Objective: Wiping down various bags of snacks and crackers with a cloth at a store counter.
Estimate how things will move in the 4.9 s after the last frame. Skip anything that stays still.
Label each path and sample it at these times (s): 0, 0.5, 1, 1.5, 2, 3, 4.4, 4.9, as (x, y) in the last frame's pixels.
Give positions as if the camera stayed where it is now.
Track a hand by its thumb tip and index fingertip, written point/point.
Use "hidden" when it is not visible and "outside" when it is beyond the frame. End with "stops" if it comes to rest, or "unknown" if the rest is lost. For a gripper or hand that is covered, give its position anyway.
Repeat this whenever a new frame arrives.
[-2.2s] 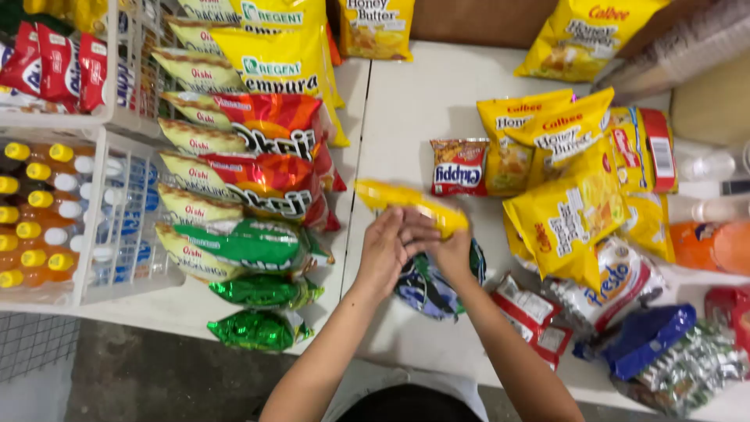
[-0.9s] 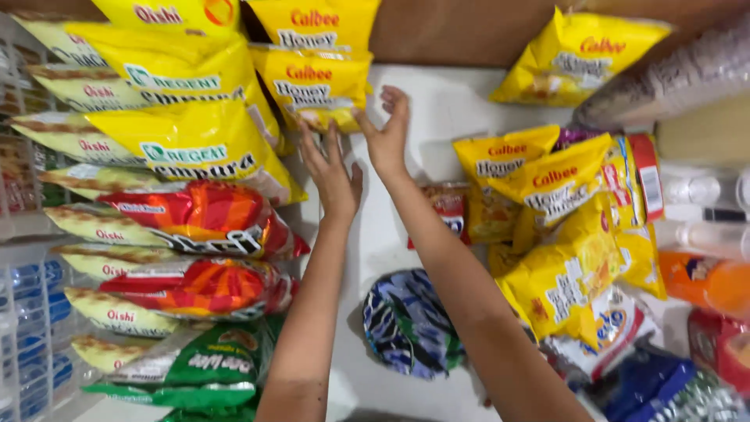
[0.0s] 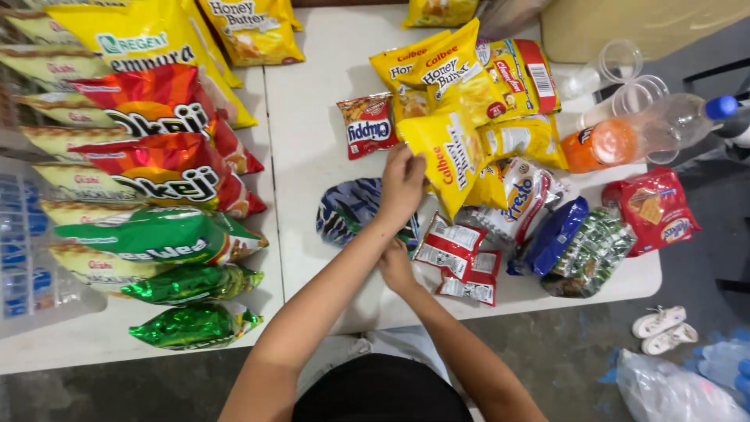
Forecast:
blue and green patterned cloth: (357, 213) (424, 224) (354, 223) (350, 230) (363, 259) (308, 119) (363, 221) (342, 240)
yellow Calbee Honey Butter bag: (445, 158) (341, 228) (302, 249) (341, 182) (345, 208) (274, 334) (328, 267) (340, 199)
left hand: (424, 157)/(427, 152) (309, 252)/(313, 243) (325, 260)/(327, 267) (323, 268)/(328, 271) (318, 253)/(324, 260) (254, 383)/(253, 367) (325, 274)/(331, 280) (324, 281)/(328, 282)
right hand: (371, 255)/(368, 245) (424, 240)/(427, 224) (306, 245)/(297, 221) (313, 253)/(293, 242) (324, 271)/(309, 254) (258, 127)/(254, 102) (334, 218)/(327, 207) (311, 249)/(302, 238)

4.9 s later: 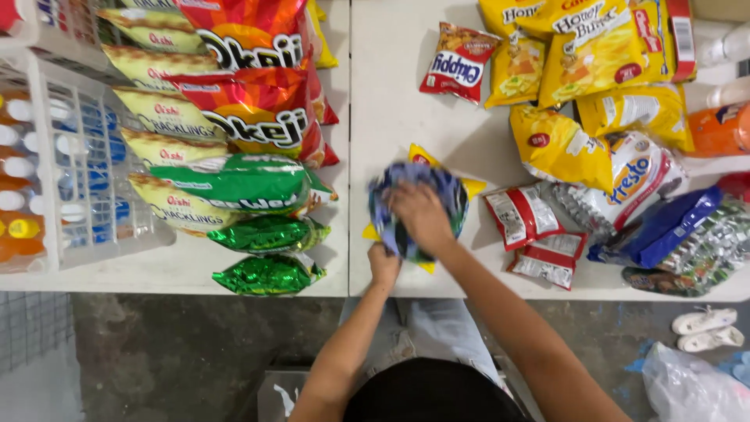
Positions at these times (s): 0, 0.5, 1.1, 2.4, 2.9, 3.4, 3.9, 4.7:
blue and green patterned cloth: (418, 209) (455, 188) (520, 163) (385, 201) (441, 181) (391, 210) (412, 153) (465, 156)
yellow Calbee Honey Butter bag: (424, 166) (410, 222) (413, 201) (377, 151) (392, 209) (379, 154) (388, 209) (391, 220)
left hand: (391, 248)/(394, 250) (389, 240)/(398, 250) (404, 269)/(391, 244) (378, 237)/(382, 243) (378, 231)/(379, 242) (382, 238)/(385, 244) (385, 220)/(385, 225) (366, 228)/(364, 239)
right hand: (398, 215)/(389, 202) (452, 164)/(447, 154) (544, 147)/(542, 131) (372, 220)/(353, 206) (430, 177)/(424, 165) (370, 237)/(359, 218) (385, 158)/(377, 139) (454, 224)/(447, 168)

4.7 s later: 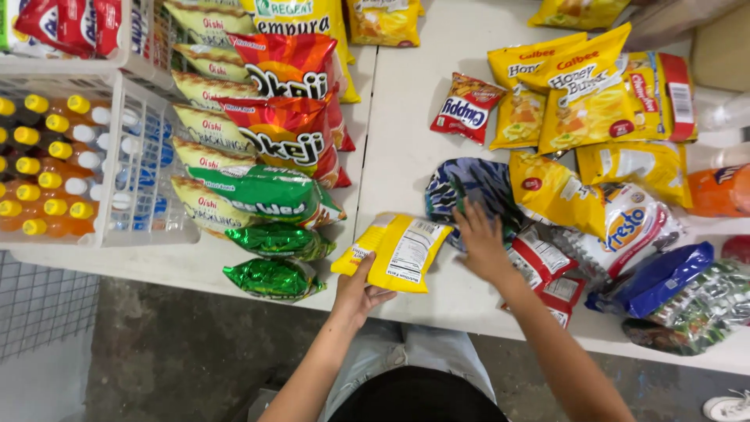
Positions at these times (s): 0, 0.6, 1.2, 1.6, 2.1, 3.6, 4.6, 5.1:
blue and green patterned cloth: (471, 199) (473, 210) (473, 210) (473, 210) (473, 210) (427, 221) (413, 243) (418, 250)
yellow Calbee Honey Butter bag: (396, 251) (433, 100) (389, 43) stops
yellow Calbee Honey Butter bag: (585, 94) (585, 94) (585, 94) (608, 102) (437, 172) (389, 260) (369, 249) (380, 248)
left hand: (372, 255)/(371, 266) (384, 183)/(394, 173) (404, 192)/(410, 185) (410, 206)/(413, 198) (398, 207)/(408, 199) (377, 256)/(391, 257) (375, 253)/(385, 251) (384, 257)/(391, 256)
right hand: (458, 262)/(454, 209) (432, 120)/(448, 99) (390, 54)/(404, 37) (519, 69)/(542, 40) (444, 229)/(432, 222) (390, 216)/(389, 206) (377, 260)/(364, 237) (381, 263)/(378, 236)

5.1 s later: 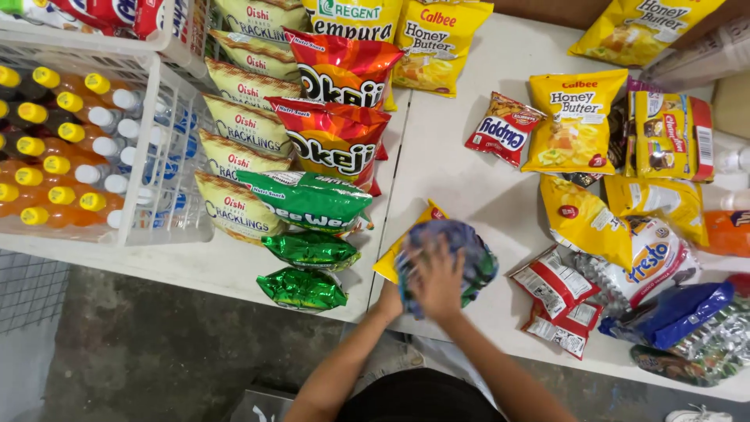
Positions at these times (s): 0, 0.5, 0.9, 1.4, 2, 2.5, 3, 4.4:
blue and green patterned cloth: (446, 265) (453, 228) (446, 245) (456, 220) (452, 264) (490, 229) (572, 238) (458, 195)
yellow Calbee Honey Butter bag: (396, 256) (408, 259) (394, 248) (413, 262) (434, 224) (433, 253) (446, 236) (420, 241)
left hand: (406, 267)/(410, 266) (408, 260)/(416, 270) (388, 246)/(411, 251) (387, 247)/(401, 256) (396, 248)/(414, 255) (398, 245)/(414, 253) (427, 293)/(415, 269) (408, 254)/(404, 267)
right hand: (408, 276)/(407, 247) (420, 222)/(420, 210) (410, 255)/(400, 233) (417, 218)/(419, 209) (413, 280)/(402, 259) (469, 215)/(465, 215) (595, 236)/(577, 239) (431, 193)/(432, 178)

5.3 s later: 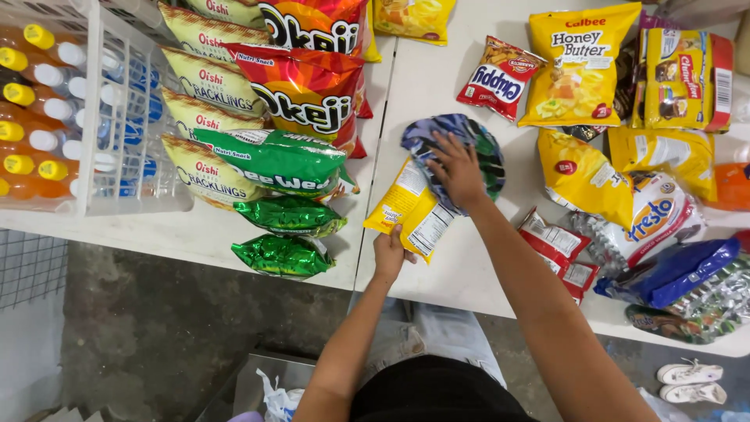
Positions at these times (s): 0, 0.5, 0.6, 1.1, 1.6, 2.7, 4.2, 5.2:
blue and green patterned cloth: (455, 161) (419, 219) (423, 202) (465, 172) (473, 251) (469, 230) (492, 243) (442, 184)
yellow Calbee Honey Butter bag: (411, 211) (430, 168) (425, 148) (402, 224) (395, 258) (418, 14) (438, 20) (438, 20)
yellow Calbee Honey Butter bag: (584, 176) (584, 176) (584, 176) (584, 176) (584, 176) (584, 176) (402, 216) (404, 234)
left hand: (397, 225)/(410, 241) (389, 228)/(401, 242) (390, 228)/(402, 240) (385, 245)/(390, 259) (382, 266)/(392, 274) (389, 201)/(396, 195) (393, 232)/(370, 224) (392, 241)/(379, 233)
right hand: (425, 163)/(427, 150) (389, 244)/(377, 228) (396, 224)/(381, 208) (435, 180)/(422, 160) (440, 296)/(451, 235) (420, 34)/(432, 13) (456, 246)/(452, 227) (425, 196)/(417, 174)

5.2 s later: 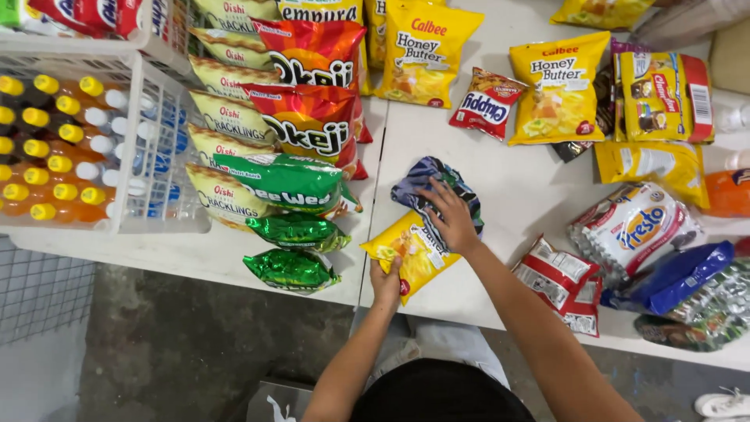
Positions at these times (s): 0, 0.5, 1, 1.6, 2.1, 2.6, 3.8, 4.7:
blue and green patterned cloth: (438, 197) (437, 217) (453, 222) (482, 242) (454, 249) (492, 218) (500, 211) (499, 206)
yellow Calbee Honey Butter bag: (410, 251) (399, 262) (432, 266) (426, 233) (457, 199) (421, 246) stops
left hand: (398, 257)/(386, 249) (398, 258)/(389, 250) (408, 261)/(400, 250) (457, 260)/(422, 236) (411, 242)/(409, 246) (403, 242)/(410, 249) (397, 253)/(405, 255) (396, 248)/(401, 262)
right hand: (425, 209)/(416, 190) (409, 230)/(411, 201) (462, 246)/(464, 233) (485, 228)/(476, 234) (411, 265)/(409, 240) (462, 215)/(453, 189) (511, 226)/(487, 212) (466, 214)/(459, 193)

